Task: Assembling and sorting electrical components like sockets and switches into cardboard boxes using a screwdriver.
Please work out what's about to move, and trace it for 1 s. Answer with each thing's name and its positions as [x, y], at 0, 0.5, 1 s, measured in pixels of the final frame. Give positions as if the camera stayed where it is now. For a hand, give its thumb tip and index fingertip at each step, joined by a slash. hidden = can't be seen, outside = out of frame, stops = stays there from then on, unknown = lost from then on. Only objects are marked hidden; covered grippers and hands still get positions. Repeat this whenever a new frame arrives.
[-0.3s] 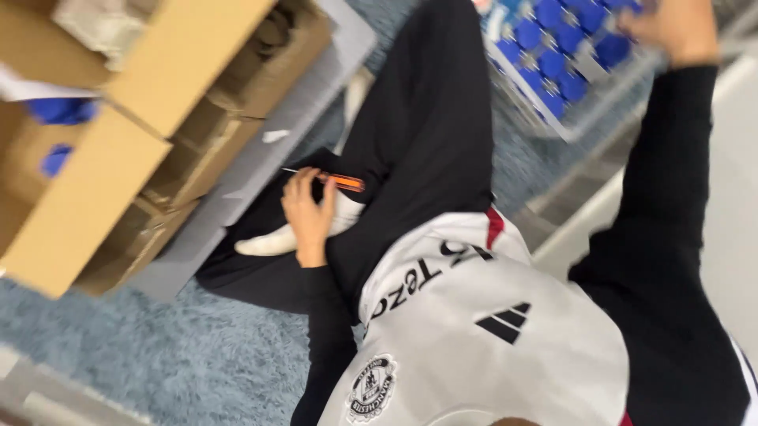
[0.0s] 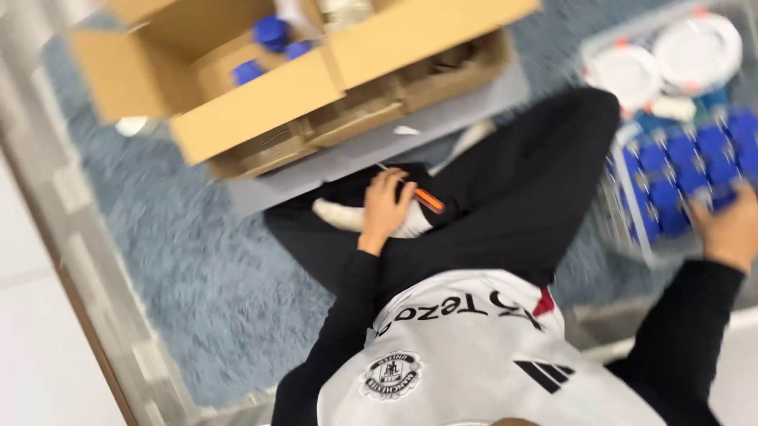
white and blue socket: hidden [597, 130] [374, 171]
left hand: [413, 187]/[405, 175] [400, 194]/[396, 180] [376, 180]/[372, 154]
right hand: [691, 201]/[738, 184] [587, 149]/[631, 116] [380, 183]/[382, 151]

